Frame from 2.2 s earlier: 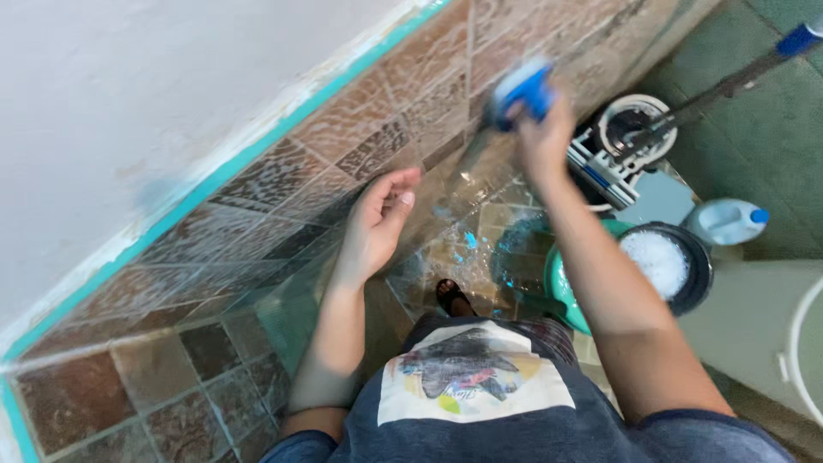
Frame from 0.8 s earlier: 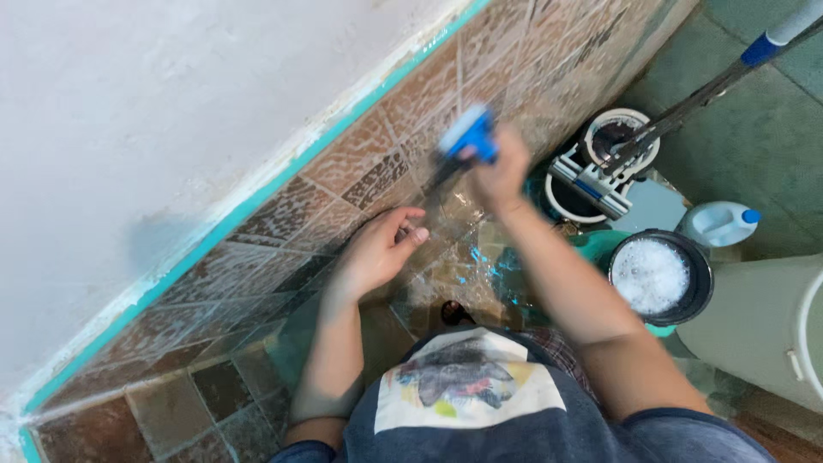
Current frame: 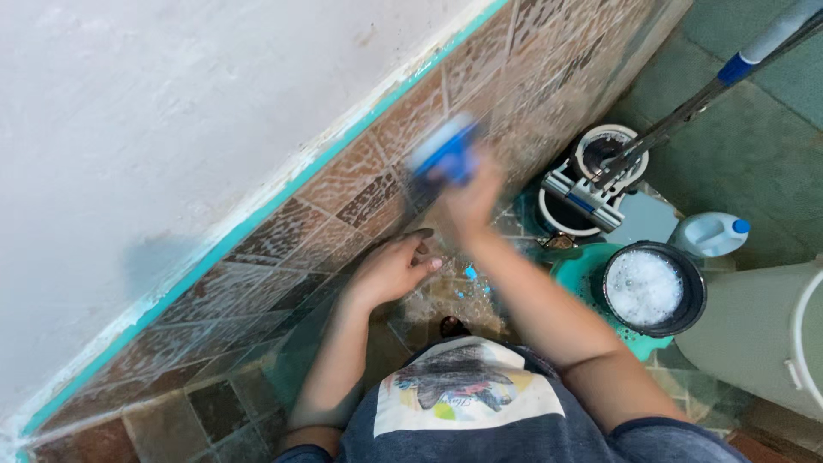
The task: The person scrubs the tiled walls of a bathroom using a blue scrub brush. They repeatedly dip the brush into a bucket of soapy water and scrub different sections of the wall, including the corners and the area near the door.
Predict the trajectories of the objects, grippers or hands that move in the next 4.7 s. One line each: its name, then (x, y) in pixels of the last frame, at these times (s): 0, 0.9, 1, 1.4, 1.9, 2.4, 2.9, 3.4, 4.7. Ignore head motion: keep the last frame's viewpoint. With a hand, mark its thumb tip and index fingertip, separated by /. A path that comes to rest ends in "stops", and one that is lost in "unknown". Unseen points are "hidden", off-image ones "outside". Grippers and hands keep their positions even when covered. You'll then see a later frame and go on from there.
blue scrub brush: (444, 152) (548, 29) (408, 145) (557, 28) (554, 65) (559, 101) (554, 106) (537, 129) (485, 202)
left hand: (437, 262)/(425, 238) (446, 257)/(429, 211) (447, 257)/(431, 219) (449, 261)/(431, 204) (447, 252)/(430, 197) (455, 248)/(441, 197) (457, 244)/(447, 193) (463, 242)/(452, 195) (489, 246)/(475, 218)
right hand: (445, 146)/(456, 146) (542, 23)/(589, 5) (410, 150)/(433, 158) (570, 32)/(567, 27) (568, 57)/(575, 57) (589, 75)/(583, 79) (589, 83)/(574, 87) (564, 114)/(549, 122) (513, 183)/(506, 186)

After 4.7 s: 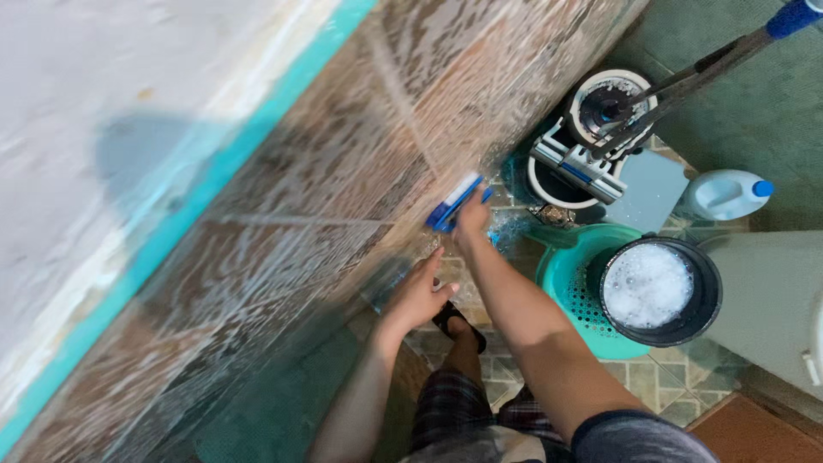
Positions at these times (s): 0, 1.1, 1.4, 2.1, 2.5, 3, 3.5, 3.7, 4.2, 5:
blue scrub brush: (457, 203) (528, 102) (486, 145) (491, 62) (244, 305) (299, 252) (370, 187) (318, 280) (332, 263) (562, 60)
left hand: (456, 286)/(438, 245) (448, 297)/(443, 270) (421, 290)/(416, 263) (407, 312)/(403, 271) (411, 319)/(412, 286) (393, 335)/(384, 292) (381, 345)/(377, 304) (380, 324)/(373, 297) (391, 326)/(372, 285) (416, 341)/(371, 262)
right hand: (488, 179)/(481, 180) (559, 85)/(560, 79) (515, 124)/(534, 120) (517, 91)/(503, 106) (300, 282)/(331, 296) (321, 227)/(358, 225) (412, 171)/(438, 193) (344, 297)/(360, 288) (322, 280)/(373, 261) (565, 48)/(573, 44)

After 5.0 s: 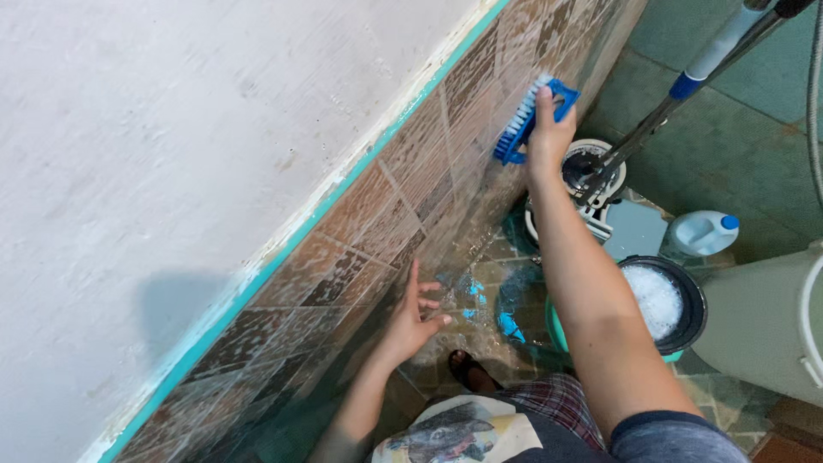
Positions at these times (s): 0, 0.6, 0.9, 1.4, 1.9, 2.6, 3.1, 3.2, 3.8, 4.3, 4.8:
blue scrub brush: (532, 118) (512, 151) (442, 236) (498, 162) (515, 123) (535, 60) (522, 41) outside outside (520, 84) (436, 197)
left hand: (449, 321)/(411, 261) (440, 312)/(408, 264) (430, 315)/(403, 274) (495, 244)/(453, 200) (532, 201)/(469, 185) (499, 180)/(475, 182) (484, 165)/(475, 166) (478, 165)/(474, 166) (460, 194)/(458, 189) (400, 261)/(424, 245) (367, 294)/(402, 272)
right hand: (533, 110)/(538, 109) (519, 135)/(529, 132) (433, 243)/(448, 234) (502, 148)/(534, 134) (520, 112)/(557, 92) (534, 89)/(562, 68) (523, 70)/(561, 43) outside outside (502, 108)/(523, 90) (430, 210)/(459, 195)

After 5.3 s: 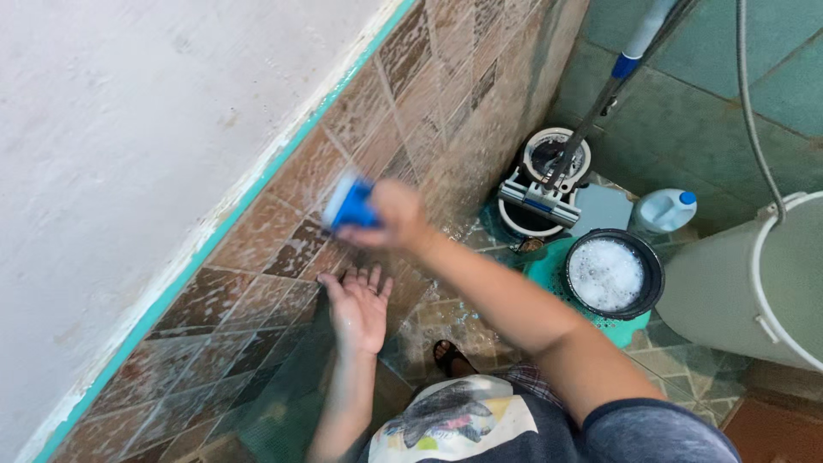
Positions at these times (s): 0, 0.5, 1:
blue scrub brush: (350, 203) (332, 213) (581, 232)
left hand: (320, 277)/(356, 259) (329, 284)/(351, 261) (476, 242)/(471, 238)
right hand: (343, 233)/(370, 209) (328, 242)/(361, 221) (570, 235)/(586, 228)

